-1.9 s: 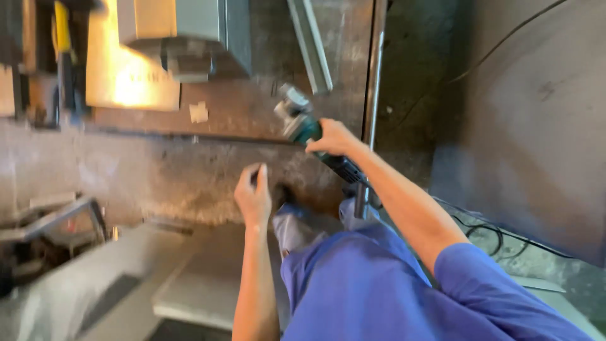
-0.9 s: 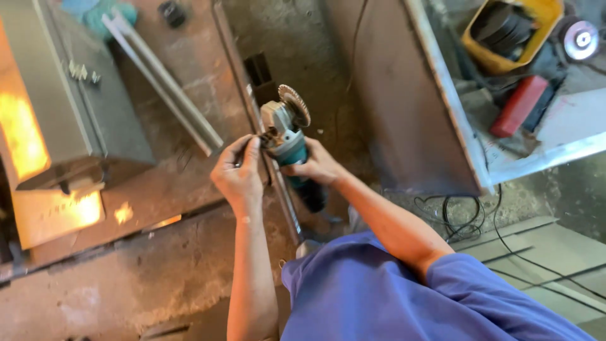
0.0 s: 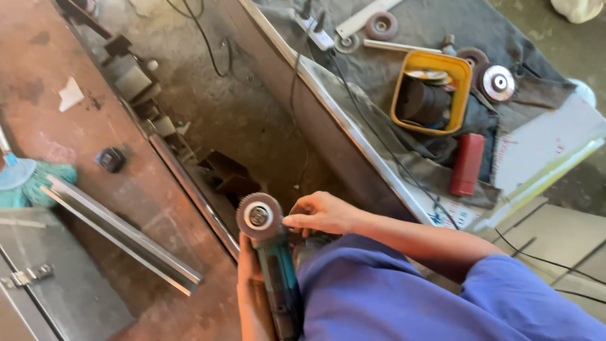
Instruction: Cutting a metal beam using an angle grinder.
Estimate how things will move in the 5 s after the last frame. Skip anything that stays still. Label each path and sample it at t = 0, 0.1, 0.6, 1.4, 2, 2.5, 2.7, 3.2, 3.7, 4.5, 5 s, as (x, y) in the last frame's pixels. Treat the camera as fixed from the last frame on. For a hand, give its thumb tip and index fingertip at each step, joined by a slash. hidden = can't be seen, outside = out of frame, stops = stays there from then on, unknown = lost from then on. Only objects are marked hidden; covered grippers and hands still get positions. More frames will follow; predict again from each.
teal angle grinder: (276, 270) (269, 265) (250, 279) (242, 282) (219, 271) (207, 278) (198, 287) (193, 290) (194, 291) (178, 291) (178, 291)
small flap disc with silver center: (259, 216) (254, 215) (228, 225) (197, 247) (179, 232) (164, 248) (155, 262) (149, 268) (146, 269) (132, 265) (132, 265)
round metal lock nut: (259, 216) (257, 216) (233, 223) (199, 244) (183, 229) (167, 246) (157, 260) (152, 265) (151, 268) (131, 266) (131, 266)
long metal channel beam: (121, 235) (121, 235) (121, 235) (121, 235) (121, 235) (121, 235) (121, 235) (117, 262) (59, 272) stops
left hand: (244, 227)/(272, 224) (240, 223)/(262, 218) (210, 238)/(218, 218) (194, 260)/(211, 246) (169, 257)/(173, 243) (142, 317)/(138, 316) (149, 314)/(145, 314) (169, 295)/(146, 307) (153, 274)/(133, 272) (135, 321)/(119, 332) outside
right hand: (288, 227)/(291, 231) (269, 219)/(274, 222) (247, 218)/(247, 220) (184, 250)/(159, 234) (218, 292)/(215, 285) (208, 293)/(206, 284) (192, 296)/(198, 293) (185, 299)/(192, 296) (187, 300)/(197, 290) (219, 215)/(222, 209) (205, 239)/(209, 229)

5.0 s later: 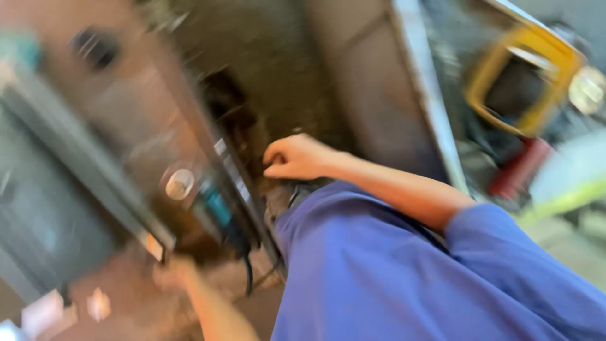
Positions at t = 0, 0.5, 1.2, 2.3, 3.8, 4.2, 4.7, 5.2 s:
small flap disc with silver center: (179, 184) (179, 184) (179, 184) (179, 184) (152, 187) (153, 188) (153, 189) (150, 192)
dark cutting disc: hidden hidden hidden (453, 40) (214, 176) (209, 175) stops
round metal lock nut: (179, 184) (179, 184) (179, 184) (179, 184) (151, 188) (153, 189) (151, 190) (148, 193)
left hand: (168, 254)/(168, 258) (147, 253)/(142, 255) (228, 135)/(222, 142) (281, 119)/(274, 112) (169, 184)/(155, 198) (168, 188)/(146, 191) (167, 188)/(147, 190) (161, 191)/(140, 194)
right hand: (269, 173)/(269, 161) (289, 149)/(289, 140) (554, 55)/(552, 55) (485, 44)/(481, 43) (200, 161)/(199, 161) (195, 161)/(193, 160) stops

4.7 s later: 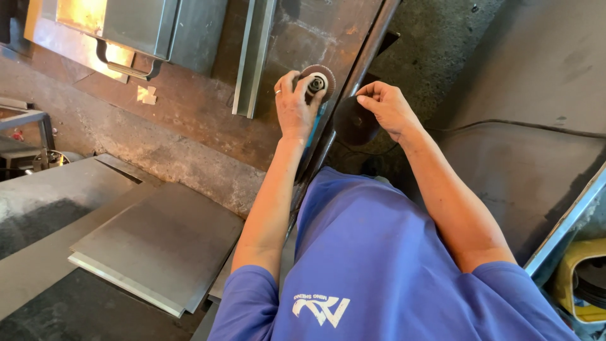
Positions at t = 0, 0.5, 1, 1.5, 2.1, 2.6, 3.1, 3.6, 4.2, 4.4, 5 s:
teal angle grinder: (312, 131) (312, 131) (312, 131) (312, 131) (312, 131) (312, 131) (312, 131) (312, 131) (312, 131) (312, 131) (288, 140)
small flap disc with silver center: (316, 83) (315, 84) (316, 85) (282, 78) stops
dark cutting disc: (356, 120) (357, 120) (355, 122) (350, 115) (314, 83) (314, 86) (313, 83) stops
round metal lock nut: (316, 83) (315, 84) (316, 85) (282, 78) (280, 83) (280, 83) (279, 82) (282, 80) (278, 81) (272, 76) (319, 70)
left hand: (322, 93)/(311, 79) (319, 92)/(308, 77) (308, 81)/(305, 74) (277, 87)/(273, 78) (324, 100)/(295, 73) (284, 94)/(266, 82) (284, 85)/(274, 79) (290, 84)/(279, 77) (285, 83)/(278, 79) (271, 74)/(267, 71) (325, 90)/(283, 65)
right hand: (359, 99)/(357, 96) (361, 100)/(358, 96) (359, 102)/(356, 98) (358, 98)/(357, 91) (327, 78)/(333, 75) (331, 76)/(343, 72) (341, 83)/(346, 80) (338, 85)/(342, 80) (336, 84)/(341, 80) (327, 84)/(330, 67) (320, 81)/(325, 65)

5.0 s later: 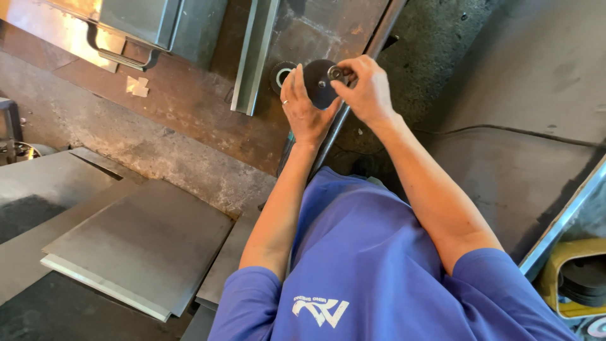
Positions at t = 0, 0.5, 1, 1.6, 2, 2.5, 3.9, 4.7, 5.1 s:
round metal lock nut: (336, 73) (324, 85) (324, 85) (324, 85) (324, 83) (326, 84) (324, 85) (325, 84) (321, 90)
right hand: (334, 83)/(340, 67) (323, 93)/(326, 80) (324, 92)/(322, 78) (324, 96)/(321, 71) (321, 92)/(321, 64) (323, 92)/(321, 57) (344, 70)/(348, 46) (324, 94)/(326, 76) (320, 100)/(321, 84)

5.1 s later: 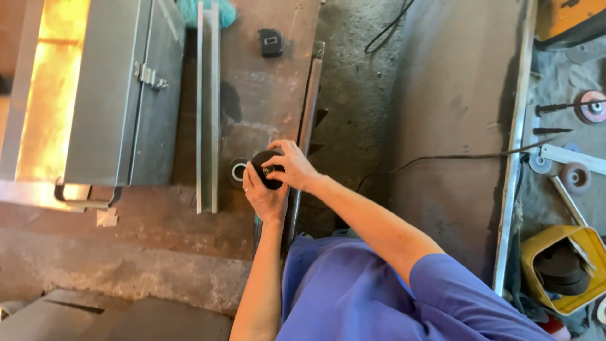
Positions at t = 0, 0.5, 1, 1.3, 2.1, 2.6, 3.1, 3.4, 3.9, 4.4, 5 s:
teal angle grinder: (259, 220) (259, 220) (276, 200) (283, 215) (365, 320) (335, 292) (341, 274) (361, 286) (357, 286) (346, 291) (344, 302)
dark cutting disc: (268, 170) (269, 170) (275, 168) (281, 178) (377, 279) (351, 252) (360, 233) (384, 248) (377, 247) (365, 251) (364, 262)
round metal lock nut: (268, 170) (269, 170) (275, 167) (281, 178) (377, 278) (350, 251) (360, 233) (384, 248) (377, 247) (364, 251) (364, 262)
long metal channel beam: (208, 109) (208, 109) (208, 109) (208, 109) (208, 109) (208, 109) (208, 109) (239, 127) (261, 172) (229, 235) (218, 216)
left hand: (286, 175)/(248, 163) (286, 175)/(249, 163) (292, 197)/(251, 181) (294, 243)/(272, 237) (359, 340)/(347, 320) (324, 314)/(316, 305) (318, 283)/(306, 272) (258, 173)/(231, 159) (266, 201)/(269, 196) (271, 263)/(263, 241) (268, 207)/(268, 202)
right hand: (271, 178)/(266, 165) (272, 178)/(268, 166) (295, 177)/(300, 158) (318, 228)/(316, 225) (365, 331)/(359, 315) (325, 295)/(328, 287) (333, 274)/(334, 264) (353, 286)/(355, 277) (351, 285)/(353, 278) (339, 293)/(343, 279) (337, 304)/(340, 290)

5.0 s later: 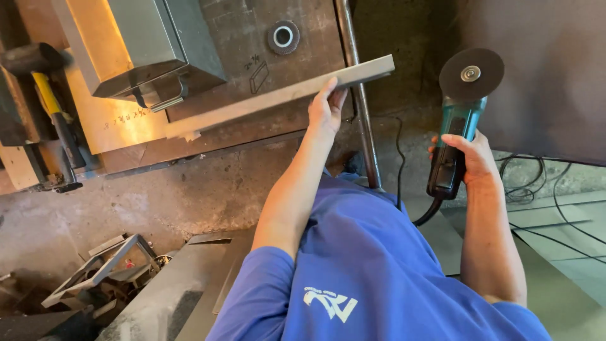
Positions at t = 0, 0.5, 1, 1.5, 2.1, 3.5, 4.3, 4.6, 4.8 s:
teal angle grinder: (456, 134) (472, 132) (512, 152) (518, 146) (490, 157) (487, 139) stops
dark cutting disc: (471, 74) (492, 69) (577, 92) (570, 87) (476, 112) (459, 99) stops
round metal lock nut: (471, 74) (490, 68) (577, 92) (569, 86) (471, 112) (455, 101) stops
long metal channel beam: (282, 97) (319, 108) (319, 108) (319, 108) (332, 111) stops
left hand: (331, 81)/(331, 78) (424, 127)/(419, 129) (478, 178)/(462, 178) (469, 191)/(450, 194) (392, 112)/(382, 93) (399, 107)/(387, 90) stops
right hand: (447, 137)/(447, 127) (455, 136)/(467, 122) (491, 170)/(495, 155) (491, 167)/(505, 156) (466, 184)/(510, 157) (467, 174)/(510, 133) stops

